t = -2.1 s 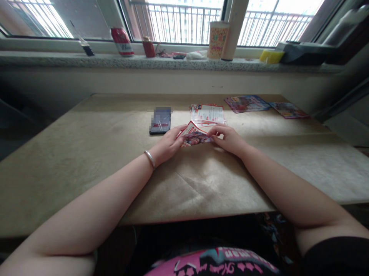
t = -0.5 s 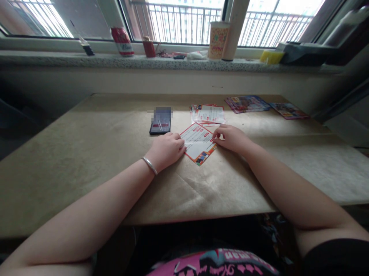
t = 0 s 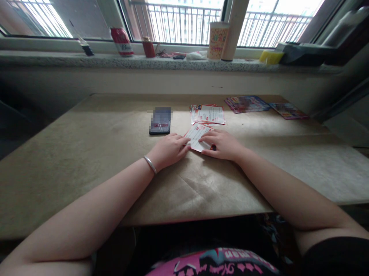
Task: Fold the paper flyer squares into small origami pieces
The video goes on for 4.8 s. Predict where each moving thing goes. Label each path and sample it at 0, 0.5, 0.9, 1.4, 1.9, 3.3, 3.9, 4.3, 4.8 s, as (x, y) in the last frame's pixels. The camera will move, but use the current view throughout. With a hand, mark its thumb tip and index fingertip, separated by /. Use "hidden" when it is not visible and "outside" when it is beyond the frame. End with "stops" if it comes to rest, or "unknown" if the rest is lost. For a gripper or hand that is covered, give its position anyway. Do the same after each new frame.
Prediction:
red-bordered paper flyer square: (201, 138) (205, 133) (204, 132) (205, 131) (205, 131) (207, 133) (204, 131) (205, 132) (205, 133)
left hand: (190, 147)/(192, 144) (191, 151)/(196, 146) (187, 145)/(185, 147) (190, 147)/(194, 146) (190, 150)/(196, 148) (192, 151)/(198, 145) stops
right hand: (202, 153)/(199, 143) (203, 150)/(198, 143) (206, 151)/(204, 146) (210, 149)/(206, 148) (213, 142)/(211, 145) (212, 138)/(218, 140) (204, 141)/(206, 141) (207, 138)/(210, 139) (206, 138)/(210, 138)

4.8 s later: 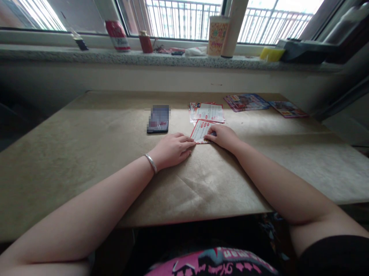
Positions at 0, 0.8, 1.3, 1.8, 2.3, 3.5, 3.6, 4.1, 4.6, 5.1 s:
right hand: (205, 137)/(208, 137) (201, 140)/(205, 142) (202, 140)/(208, 141) (203, 140)/(208, 141) (202, 140)/(208, 141) (206, 138)/(208, 139) (205, 138)/(207, 138) (205, 137)/(208, 138) (205, 136)/(205, 134) (204, 143)/(201, 145)

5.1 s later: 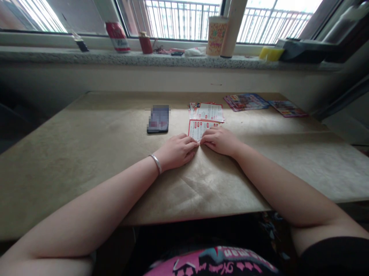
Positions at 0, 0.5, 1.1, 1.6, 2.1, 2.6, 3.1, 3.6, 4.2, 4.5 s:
left hand: (196, 152)/(200, 147) (195, 153)/(200, 146) (195, 153)/(202, 144) (196, 152)/(200, 147) (195, 151)/(200, 147) (190, 151)/(195, 143) (190, 147)/(192, 141) (183, 144)/(184, 141) (185, 142)/(187, 139) (191, 146)/(195, 142)
right hand: (204, 142)/(201, 145) (207, 139)/(204, 142) (210, 137)/(207, 139) (207, 141)/(201, 145) (206, 141)/(200, 145) (204, 142)/(199, 144) (202, 141)/(196, 142) (202, 141)/(197, 142) (204, 139)/(198, 142) (204, 139)/(197, 142)

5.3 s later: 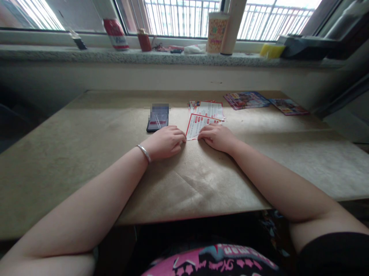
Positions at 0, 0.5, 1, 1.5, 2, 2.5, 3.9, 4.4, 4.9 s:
red-bordered paper flyer square: (200, 126) (199, 126) (199, 125) (200, 126) (201, 127) (202, 128) (202, 128) (196, 131) (193, 129)
left hand: (179, 144)/(185, 144) (187, 145)/(194, 142) (186, 146)/(192, 142) (188, 146)/(193, 142) (192, 148)/(198, 141) (189, 144)/(193, 143) (187, 142)/(190, 139) (191, 140)/(189, 140) (187, 138)/(187, 138)
right hand: (204, 137)/(199, 141) (203, 138)/(196, 142) (202, 139)/(194, 141) (208, 139)/(202, 141) (217, 135)/(210, 139) (223, 134)/(218, 138) (216, 132)/(212, 129) (200, 139)/(199, 139) (194, 137)/(193, 139)

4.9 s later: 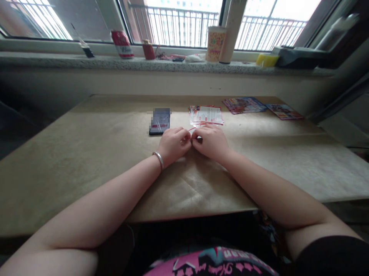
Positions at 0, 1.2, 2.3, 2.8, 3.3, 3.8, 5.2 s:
red-bordered paper flyer square: (194, 132) (198, 133) (195, 134) (196, 134) (196, 133) (196, 134) (199, 146)
left hand: (188, 140)/(188, 141) (184, 139)/(183, 140) (192, 139)/(189, 141) (187, 139)/(185, 142) (183, 139)/(181, 142) (185, 143)/(182, 146) (192, 161)/(199, 149)
right hand: (195, 139)/(194, 142) (206, 137)/(205, 140) (203, 140)/(201, 142) (208, 138)/(206, 139) (215, 136)/(214, 136) (217, 135)/(215, 135) (204, 145)/(199, 136)

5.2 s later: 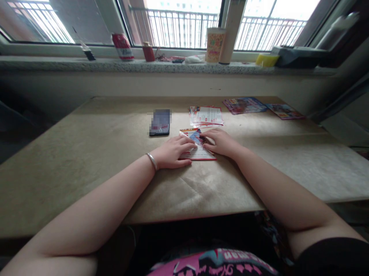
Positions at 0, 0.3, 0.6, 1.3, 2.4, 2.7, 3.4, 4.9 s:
red-bordered paper flyer square: (198, 146) (198, 145) (196, 143) (196, 146) (192, 136) stops
left hand: (191, 162)/(198, 149) (191, 159)/(197, 150) (193, 156)/(194, 153) (191, 147)/(189, 149) (189, 146)/(194, 144) (188, 147)/(194, 145) (190, 148)/(195, 141) (190, 146)/(194, 141)

